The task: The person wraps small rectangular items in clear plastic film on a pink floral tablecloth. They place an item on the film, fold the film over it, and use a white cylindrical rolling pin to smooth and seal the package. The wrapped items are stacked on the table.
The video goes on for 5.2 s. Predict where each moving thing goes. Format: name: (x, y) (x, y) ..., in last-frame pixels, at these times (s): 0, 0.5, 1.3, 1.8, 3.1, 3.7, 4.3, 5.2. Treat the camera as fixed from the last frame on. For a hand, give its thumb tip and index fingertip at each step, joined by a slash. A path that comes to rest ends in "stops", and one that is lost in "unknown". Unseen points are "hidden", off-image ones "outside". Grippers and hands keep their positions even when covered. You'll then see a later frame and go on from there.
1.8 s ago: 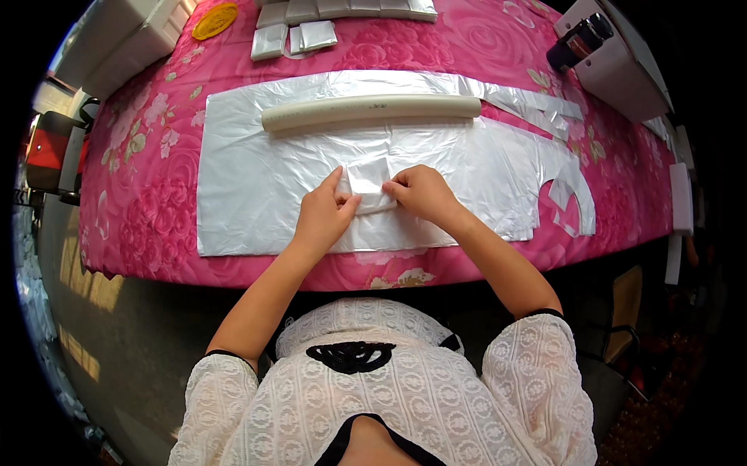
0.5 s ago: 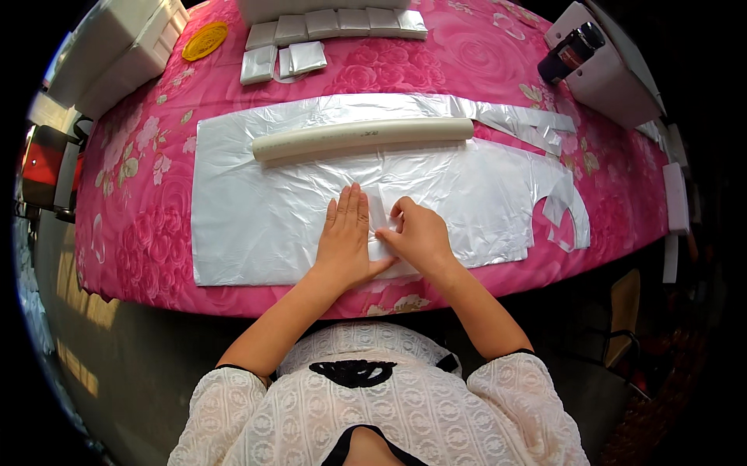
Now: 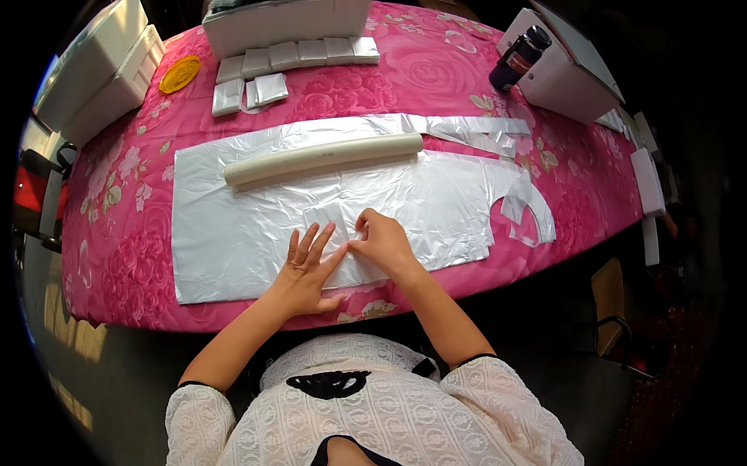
white cylindrical rolling pin: (323, 157) (323, 157) (323, 157) (323, 157) (352, 179) (368, 214) stops
small folded white plastic bag: (330, 231) (329, 225) (311, 233) (259, 317) (279, 87) stops
thin translucent plastic bag: hidden hidden hidden hidden (354, 204) (354, 204) (354, 204) (383, 207)
left hand: (345, 297)/(345, 246) (323, 298)/(320, 258) (287, 339)/(298, 338) (272, 337)/(267, 316) (307, 294)/(295, 247) (387, 256)/(364, 195) (383, 257)/(373, 197) (391, 262)/(378, 203)
right hand: (351, 245)/(362, 228) (349, 244)/(363, 229) (289, 266)/(289, 226) (277, 305)/(273, 299) (401, 221)/(405, 196) (436, 210)/(443, 180) (420, 204)/(423, 178) (526, 185)/(530, 183)

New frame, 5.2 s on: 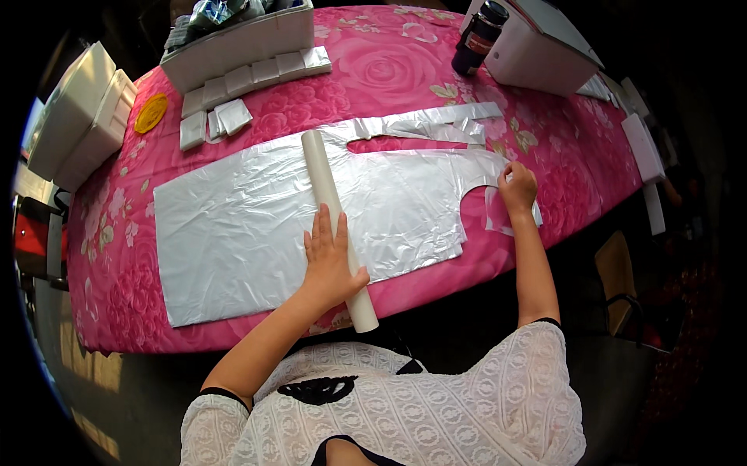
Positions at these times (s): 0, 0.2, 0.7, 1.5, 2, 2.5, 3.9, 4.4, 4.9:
white cylindrical rolling pin: (336, 226) (336, 227) (335, 222) (357, 217) (363, 226) (359, 229) stops
thin translucent plastic bag: (362, 213) (362, 214) (357, 227) (284, 227) (275, 234) (275, 234) (294, 204) (255, 229) (255, 229)
left hand: (361, 271)/(339, 214) (364, 268)/(340, 215) (308, 255)/(312, 254) (208, 256)/(213, 247) (224, 231)/(221, 211) (348, 251)/(339, 214) (298, 226)/(286, 189) (183, 255)/(186, 249) (181, 240)/(166, 217)
right hand: (502, 172)/(507, 169) (471, 178)/(477, 164) (342, 311)/(340, 293) (376, 311)/(394, 304) (381, 323)/(395, 316) (368, 294)/(394, 294) (349, 83)/(332, 71) (278, 241)/(269, 192) (375, 273)/(363, 234)

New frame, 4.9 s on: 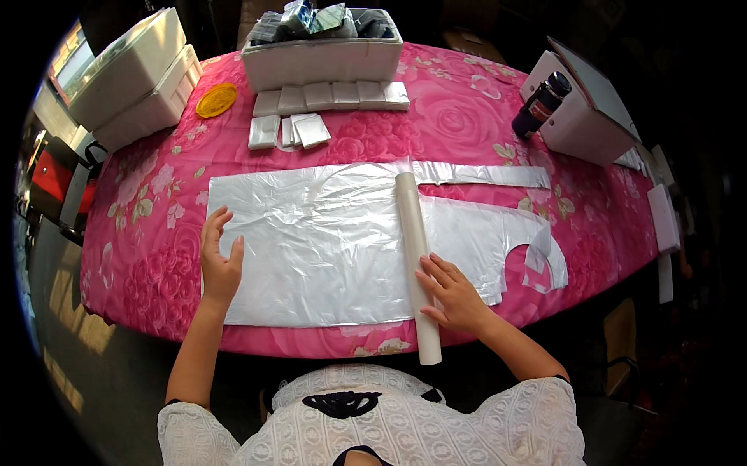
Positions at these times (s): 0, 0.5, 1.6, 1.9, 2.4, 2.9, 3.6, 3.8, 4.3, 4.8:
white cylindrical rolling pin: (417, 263) hidden (311, 267) (267, 270) (238, 271) (233, 235) (338, 233) (342, 242) (323, 310) (318, 320)
thin translucent plastic bag: (313, 247) (313, 247) (300, 249) (263, 248) (240, 244) (244, 201) (344, 198) (352, 202) (343, 276) (337, 292)
left hand: (238, 239)/(225, 212) (359, 218)/(348, 181) (283, 359)/(286, 347) (250, 345)/(245, 331) (252, 348)/(235, 334) (221, 353)/(271, 329) (334, 331)/(345, 319) (331, 331)/(349, 317) (294, 347)/(309, 364) (300, 361)/(305, 367)

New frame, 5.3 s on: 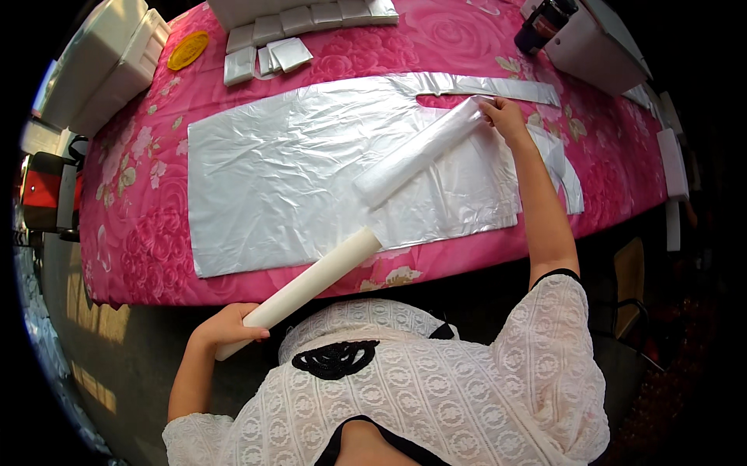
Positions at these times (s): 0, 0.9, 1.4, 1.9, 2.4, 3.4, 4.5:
white cylindrical rolling pin: (301, 291) (346, 201) (459, 131) (358, 184) (334, 126) stops
thin translucent plastic bag: (423, 151) (353, 171) (359, 187) (354, 212) (355, 213) (346, 186) (349, 184)
left hand: (270, 336)/(270, 322) (357, 293)/(354, 235) (359, 302)/(372, 245) (367, 287)/(388, 263) (360, 296)/(377, 281) (331, 213)/(324, 190) (341, 224)/(343, 218)
right hand: (477, 101)/(480, 109) (369, 119)/(375, 104) (464, 147)/(467, 123) (380, 186)/(355, 168) (378, 198)/(347, 187) (363, 200)/(369, 207) (375, 190)/(355, 179)

